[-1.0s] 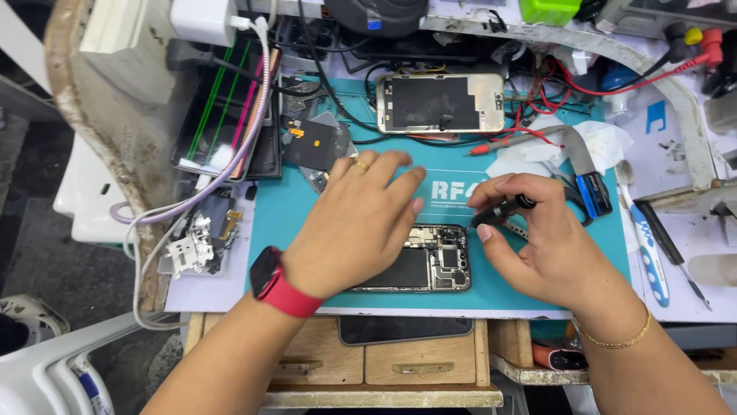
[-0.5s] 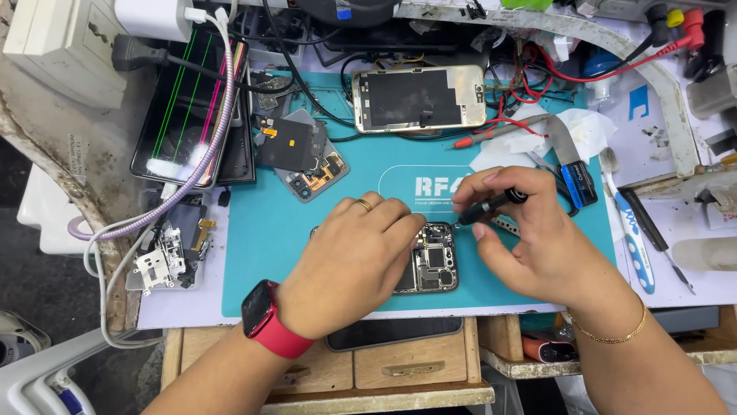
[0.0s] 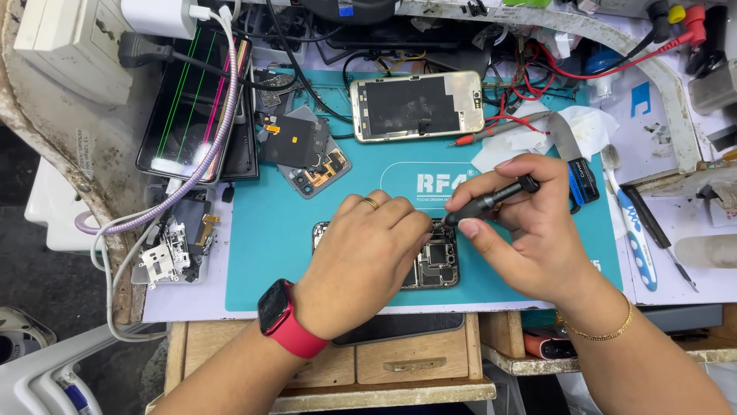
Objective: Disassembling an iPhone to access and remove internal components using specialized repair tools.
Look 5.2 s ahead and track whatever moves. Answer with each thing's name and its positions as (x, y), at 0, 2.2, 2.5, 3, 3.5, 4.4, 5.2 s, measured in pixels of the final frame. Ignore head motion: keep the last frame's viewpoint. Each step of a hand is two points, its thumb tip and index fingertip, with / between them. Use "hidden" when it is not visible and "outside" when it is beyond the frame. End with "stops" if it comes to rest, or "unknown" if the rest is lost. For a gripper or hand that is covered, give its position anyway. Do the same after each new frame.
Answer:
opened iPhone body: (391, 255) (385, 275) stops
black precision screwdriver: (491, 199) (491, 215) (461, 220) (466, 219) (462, 222) (469, 225) (485, 216)
left hand: (428, 234)/(416, 235) (364, 223)/(379, 212) (353, 218)/(359, 217) (350, 221)/(372, 200) (380, 232)/(391, 221) (393, 245)/(399, 241) (406, 254)/(415, 232)
right hand: (469, 221)/(503, 179) (471, 227)/(472, 215) (449, 236)/(462, 185) (447, 236)/(463, 195) (447, 236)/(456, 208) (452, 242)/(469, 208) (463, 236)/(501, 196)

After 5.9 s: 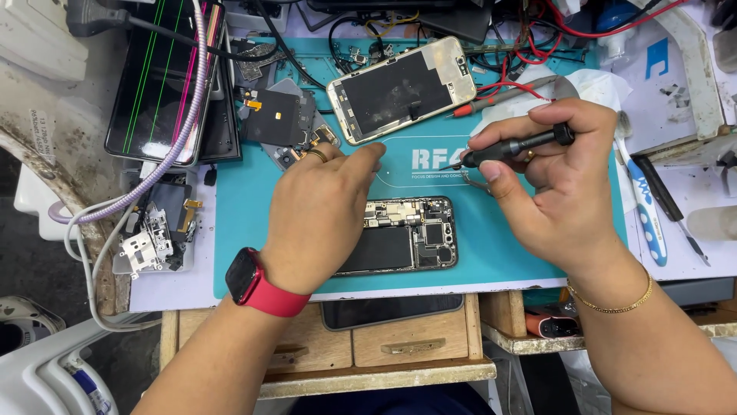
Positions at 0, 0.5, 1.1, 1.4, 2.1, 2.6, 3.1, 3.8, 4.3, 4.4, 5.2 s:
opened iPhone body: (388, 235) (388, 235) (388, 235) (386, 233) (391, 231) (404, 223) (401, 217) stops
black precision screwdriver: (514, 146) (512, 148) (523, 145) (511, 141) (505, 151) (504, 155) (484, 185) (481, 191) (455, 196) (455, 196) (466, 192)
left hand: (357, 173)/(376, 152) (335, 166)/(356, 149) (389, 212)/(382, 166) (387, 286)/(405, 203) (396, 293)/(396, 207) (405, 264)/(404, 210) (409, 251)/(402, 203) stops
right hand: (489, 164)/(539, 126) (488, 163)/(538, 123) (496, 162)/(544, 122) (492, 158)/(535, 119) (484, 167)/(528, 115) (483, 174)/(520, 121) (473, 199)/(481, 165) (467, 204)/(475, 172) (450, 213)/(473, 198) (449, 213)/(476, 199) (465, 210)/(488, 196)

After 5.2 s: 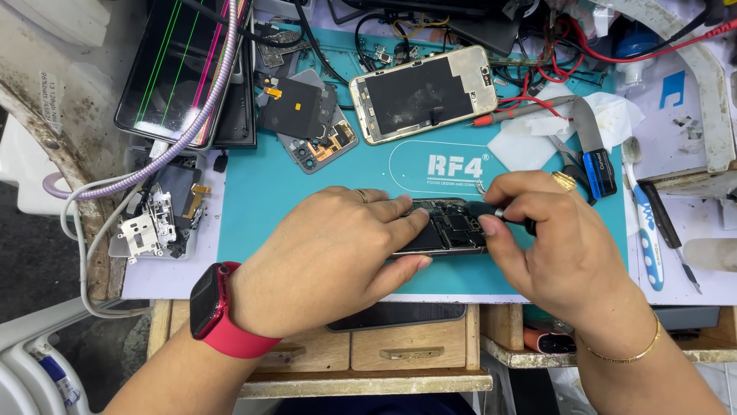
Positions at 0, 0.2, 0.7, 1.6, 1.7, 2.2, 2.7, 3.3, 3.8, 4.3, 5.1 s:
opened iPhone body: (423, 229) (424, 229) (426, 230) (427, 232) (426, 232) (424, 236) (407, 247) (407, 247) (407, 247) (409, 250) (428, 235)
black precision screwdriver: (491, 211) (494, 211) (494, 212) (497, 211) (497, 210) (496, 210) (520, 195) (516, 202) (535, 187) (522, 186) (518, 208)
left hand: (428, 265)/(423, 215) (427, 264)/(423, 215) (428, 265)/(422, 215) (428, 268)/(423, 216) (428, 267)/(423, 215) (425, 274)/(419, 224) (422, 259)/(419, 220) (383, 179)/(415, 163) (360, 164)/(378, 160) (406, 304)/(429, 211) (428, 269)/(420, 220)
right hand: (487, 229)/(514, 217) (493, 226)/(516, 220) (493, 227)/(517, 219) (500, 228)/(521, 220) (495, 225)/(522, 219) (493, 226)/(523, 218) (509, 206)/(557, 196) (507, 212)/(555, 200) (524, 196)/(574, 186) (506, 196)/(534, 153) (499, 216)/(528, 198)

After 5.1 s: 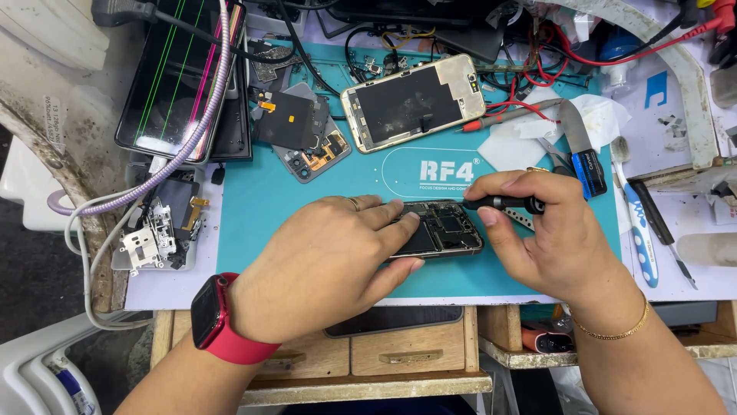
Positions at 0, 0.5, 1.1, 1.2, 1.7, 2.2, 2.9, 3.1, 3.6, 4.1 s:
black precision screwdriver: (504, 203) (483, 212) (484, 210) (484, 216) (493, 216) (489, 215) (475, 213) stops
right hand: (487, 211)/(512, 192) (474, 225)/(501, 212) (478, 225)/(502, 224) (483, 227)/(497, 227) (480, 224)/(511, 221) (480, 223)/(510, 220) (469, 227)/(487, 211) (477, 229)/(493, 217) (475, 227)/(493, 223) (487, 230)/(498, 222)

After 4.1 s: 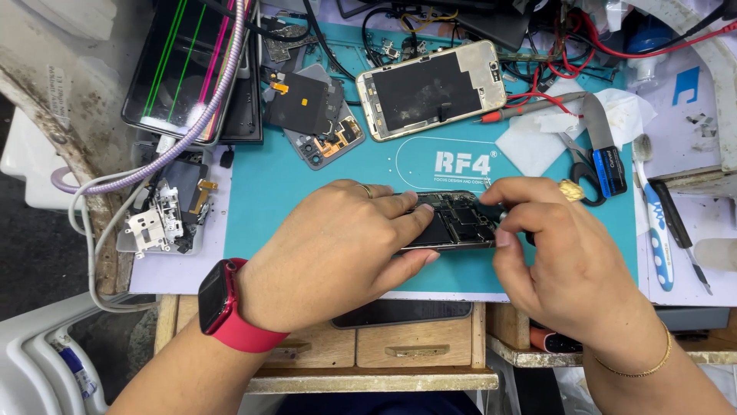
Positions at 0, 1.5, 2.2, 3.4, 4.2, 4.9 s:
opened iPhone body: (431, 222) (427, 222) (437, 227) (415, 239) (421, 240) (421, 240)
black precision screwdriver: (495, 214) (508, 206) (523, 208) (535, 204) (589, 195) (593, 163)
left hand: (435, 259)/(427, 213) (433, 260)/(414, 228) (437, 264)/(430, 219) (412, 286)/(424, 227) (420, 183)/(438, 163) (360, 152)/(405, 127)
right hand: (504, 229)/(516, 222) (504, 219)/(532, 213) (504, 222)/(534, 215) (511, 217)/(548, 207) (544, 203)/(606, 193) (554, 168)/(606, 155)

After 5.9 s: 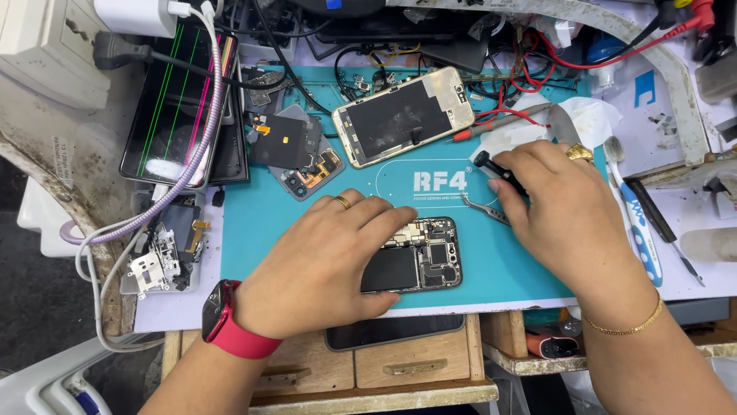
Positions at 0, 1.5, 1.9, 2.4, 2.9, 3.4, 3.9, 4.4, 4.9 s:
black precision screwdriver: (500, 172) (470, 218) (494, 206) (587, 129) (606, 144) stops
curved metal tweezers: (488, 211) (497, 189) (497, 204) (606, 140) (463, 228) (456, 232) (447, 234) (440, 236) (438, 233)
left hand: (394, 302)/(411, 217) (352, 212)/(368, 177) (353, 205)/(366, 178) (365, 211)/(368, 184) (404, 306)/(410, 229) (404, 300)/(401, 234) stops
right hand: (497, 183)/(497, 167) (475, 208)/(502, 188) (499, 219)/(507, 207) (577, 143)/(596, 132) (464, 233)/(452, 222) (465, 234)/(453, 230) (461, 235)/(447, 227) stops

